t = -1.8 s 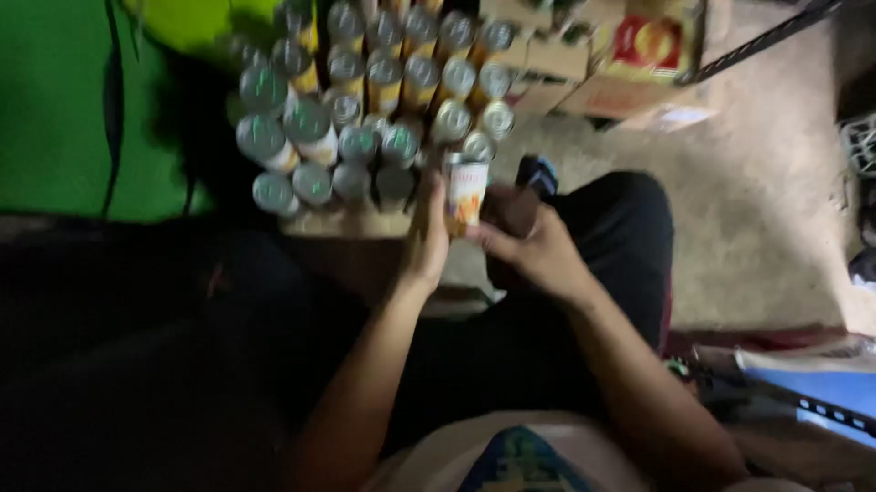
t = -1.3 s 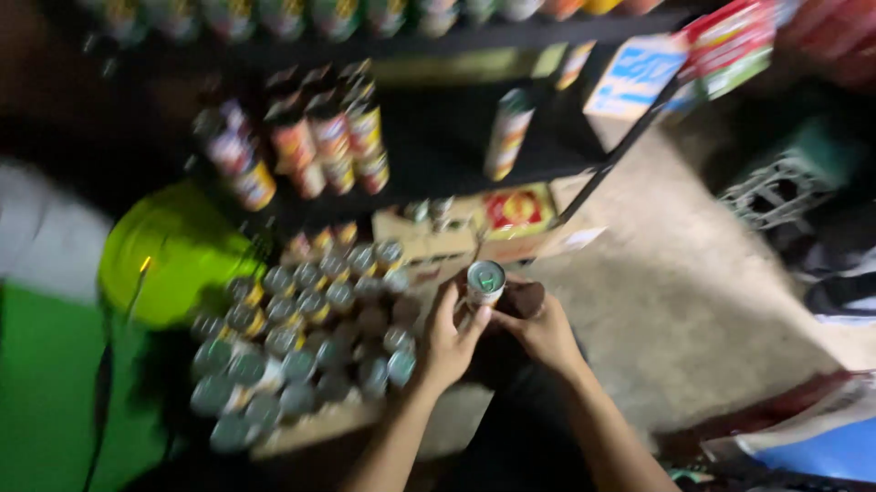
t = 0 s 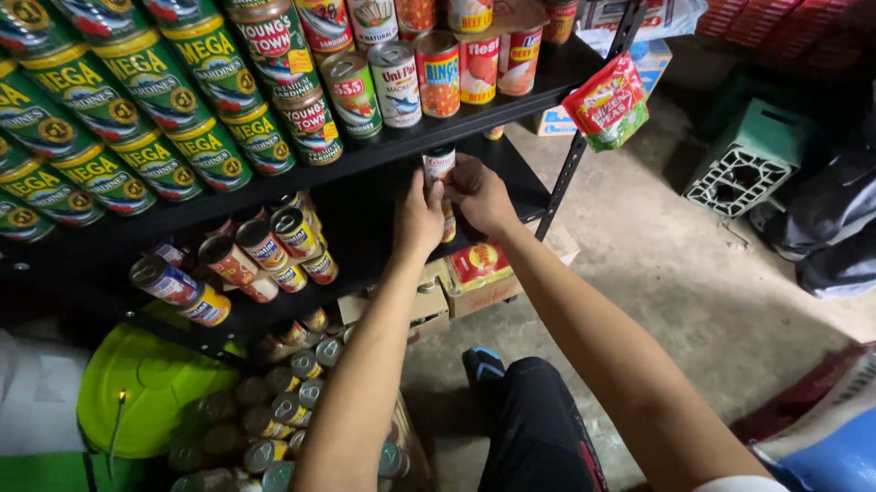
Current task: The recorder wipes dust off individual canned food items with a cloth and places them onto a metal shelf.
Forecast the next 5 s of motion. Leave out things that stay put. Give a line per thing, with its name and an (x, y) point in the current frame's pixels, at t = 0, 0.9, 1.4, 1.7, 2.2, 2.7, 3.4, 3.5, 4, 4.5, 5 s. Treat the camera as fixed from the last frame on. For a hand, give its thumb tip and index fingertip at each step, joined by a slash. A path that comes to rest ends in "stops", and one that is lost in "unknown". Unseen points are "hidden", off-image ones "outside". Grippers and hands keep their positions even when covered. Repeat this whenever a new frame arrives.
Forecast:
white Century tuna can: (438, 168) (511, 127) hidden hidden hidden hidden hidden hidden hidden hidden hidden
white Century tuna can: (445, 202) (513, 150) (534, 91) hidden hidden hidden hidden hidden hidden hidden hidden
white Century tuna can: (448, 228) (506, 179) hidden hidden hidden hidden hidden hidden hidden hidden hidden
dark brown cloth: (467, 175) (518, 186) (532, 137) (534, 118) (520, 129) (518, 134) (514, 219) (515, 251) (451, 362) (376, 417) (347, 449)
left hand: (441, 186)/(426, 170) (500, 218)/(488, 177) (488, 235)/(499, 184) (481, 230)/(504, 180) (478, 236)/(501, 181) (476, 234)/(497, 184) (480, 257)/(484, 209) (476, 276)/(476, 231) (282, 476)/(299, 440) outside outside
right hand: (431, 192)/(441, 176) (499, 200)/(516, 171) (519, 134)/(530, 138) (516, 130)/(526, 109) (511, 133)/(525, 126) (508, 138)/(519, 133) (515, 192)/(523, 188) (518, 218)/(521, 224) (455, 315)/(439, 333) (360, 365)/(351, 377) (333, 424)/(343, 421)

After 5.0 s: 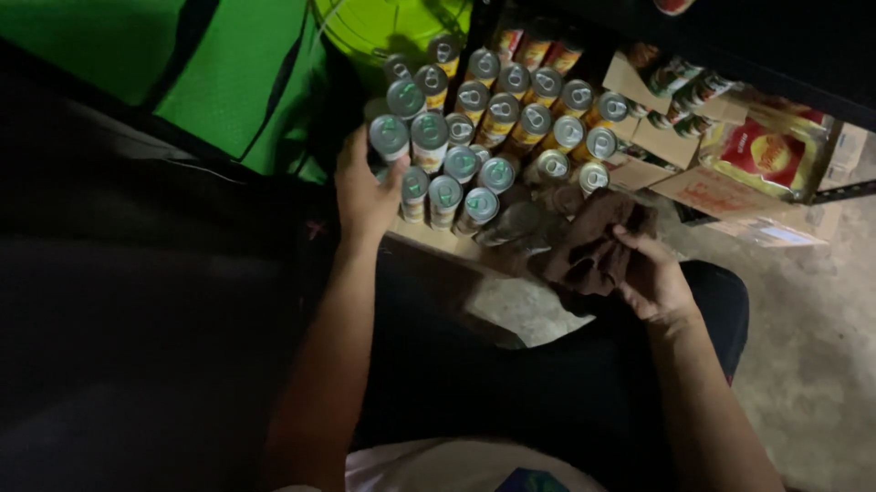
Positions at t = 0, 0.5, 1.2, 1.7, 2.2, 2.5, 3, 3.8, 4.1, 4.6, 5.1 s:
white Century tuna can: (390, 142) (471, 164) hidden hidden hidden (533, 237) (525, 224) (530, 198) (518, 237) (535, 227) (551, 209)
dark brown cloth: (597, 246) (612, 246) (588, 238) (585, 225) (586, 218) (588, 219) (583, 232) (563, 240) (571, 247) (578, 248) (569, 248)
left hand: (407, 163)/(374, 128) (509, 195)/(485, 155) (552, 227)/(562, 213) (535, 207)/(540, 201) (520, 228)/(532, 228) (520, 220)/(531, 222) (531, 197)/(540, 206) (522, 206)/(538, 210) (516, 224)/(528, 228) (532, 195)/(552, 207) (527, 213)/(552, 220)
right hand: (620, 221)/(605, 224) (633, 223)/(611, 230) (574, 276)/(577, 198) (564, 275)/(546, 195) (516, 268)/(528, 191) (582, 243)/(587, 161) (599, 242)/(576, 173) (530, 270)/(523, 201) (577, 252)/(571, 188) (582, 256)/(574, 193) (577, 244)/(552, 205)

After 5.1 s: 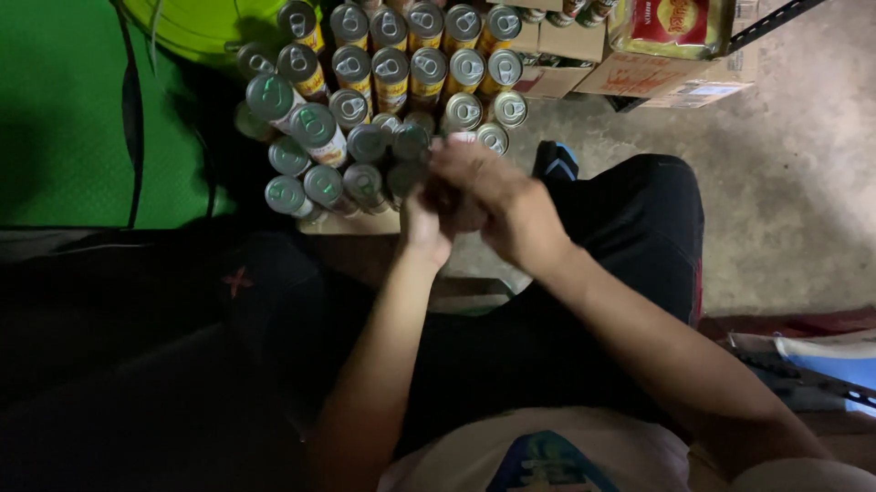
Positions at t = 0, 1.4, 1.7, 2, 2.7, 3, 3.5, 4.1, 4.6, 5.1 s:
white Century tuna can: (457, 148) (435, 142) (434, 139) (437, 140) (435, 139) (423, 143) (461, 145) (450, 165) (456, 169) (460, 162)
dark brown cloth: (463, 198) (513, 179) (488, 188) (492, 189) (494, 173) (496, 170) (551, 179) (495, 170) (487, 161) (500, 159)
left hand: (425, 166)/(455, 162) (419, 135)/(431, 124) (437, 139)/(453, 132) (424, 135)/(438, 127) (433, 138)/(444, 141) (424, 149)/(444, 122) (459, 182)/(455, 112) (466, 191)/(458, 137) (460, 192)/(462, 141) (442, 192)/(451, 139)
right hand: (472, 189)/(425, 159) (533, 132)/(532, 139) (461, 184)/(473, 175) (486, 188)/(468, 170) (492, 183)/(480, 154) (472, 175)/(481, 149) (525, 176)/(536, 149) (462, 174)/(470, 152) (485, 164)/(480, 145) (494, 163)/(504, 152)

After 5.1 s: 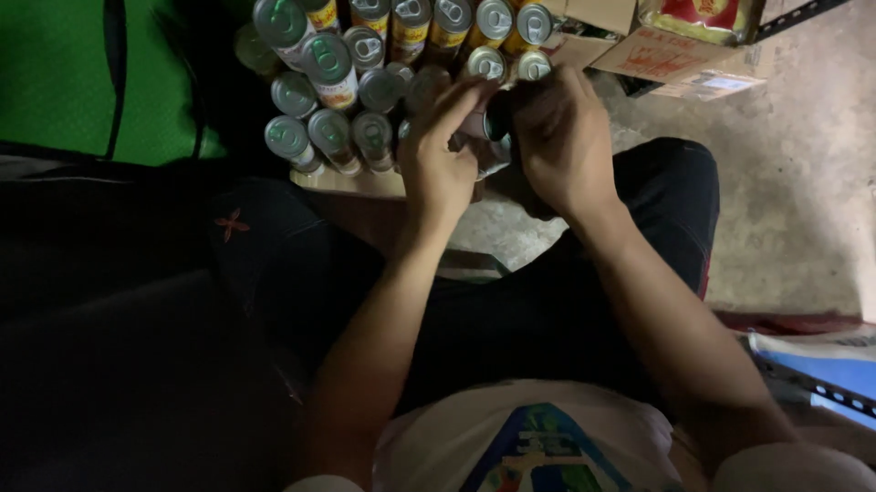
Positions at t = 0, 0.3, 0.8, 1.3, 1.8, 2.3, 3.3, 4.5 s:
white Century tuna can: (482, 116) (488, 118) (468, 100) (482, 117) (538, 121) (734, 76) (856, 6) outside
dark brown cloth: (527, 116) (540, 150) (578, 155) (551, 161) (564, 165) (682, 157) (791, 71) (655, 95)
left hand: (458, 148)/(476, 88) (473, 146)/(495, 84) (489, 123)/(456, 83) (486, 122)/(459, 87) (517, 146)/(485, 107) (633, 150)/(610, 90) (722, 54)/outside (620, 134)/(639, 119)
right hand: (519, 120)/(533, 108) (513, 140)/(515, 143) (593, 116)/(585, 100) (522, 133)/(522, 132) (520, 154)/(525, 155) (657, 124)/(667, 109) (784, 23)/(799, 22) (734, 41)/(685, 53)

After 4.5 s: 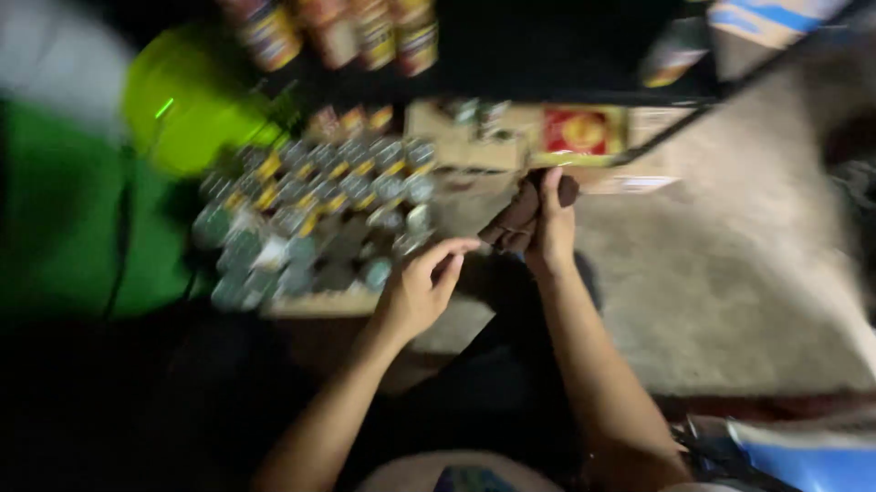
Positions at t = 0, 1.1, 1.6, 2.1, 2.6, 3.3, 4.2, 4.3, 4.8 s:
white Century tuna can: (285, 254) (247, 272) (371, 285) hidden hidden (359, 255) (354, 250) (372, 286) (377, 285)
dark brown cloth: (523, 212) (365, 301) (365, 278) (302, 290) (308, 301) (324, 318) (319, 311) (332, 299) (333, 286)
left hand: (465, 261)/(479, 246) (250, 289)/(190, 296) (319, 277)/(335, 267) (336, 275)/(352, 258) (312, 269)/(346, 249) (291, 263)/(342, 253) (292, 259)/(334, 252) (319, 278)/(351, 272) (323, 267)/(352, 269)
right hand: (557, 169)/(541, 176) (376, 280)/(352, 286) (368, 305)/(369, 296) (336, 326)/(278, 267) (342, 328)/(283, 285) (337, 333)/(340, 361) (347, 323)/(289, 311) (350, 298)/(313, 292) (334, 296)/(326, 282)

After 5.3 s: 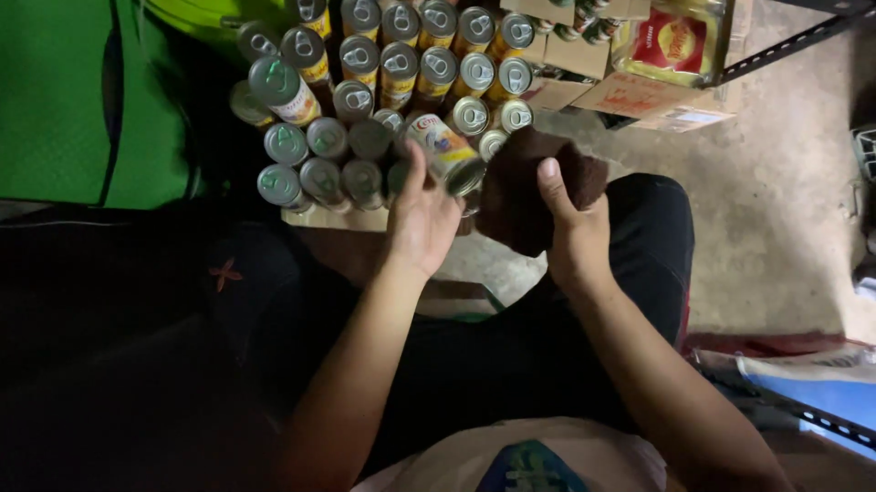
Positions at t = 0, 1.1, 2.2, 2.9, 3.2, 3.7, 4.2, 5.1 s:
white Century tuna can: (442, 152) (450, 157) (469, 175) (458, 166) (465, 176) (463, 187) (476, 182) (641, 151)
dark brown cloth: (531, 189) (527, 189) (514, 207) (496, 185) (512, 207) (500, 211) (579, 200) (629, 199)
left hand: (408, 137)/(444, 134) (449, 174)/(443, 158) (470, 183)/(483, 140) (443, 188)/(462, 132) (469, 198)/(480, 148) (468, 204)/(482, 171) (511, 202)/(468, 157) (649, 156)/(633, 145)
right hand: (541, 171)/(550, 159) (497, 175)/(507, 179) (511, 214)/(501, 196) (490, 202)/(493, 212) (518, 190)/(507, 178) (494, 205)/(493, 201) (549, 180)/(572, 193) (655, 162)/(630, 159)

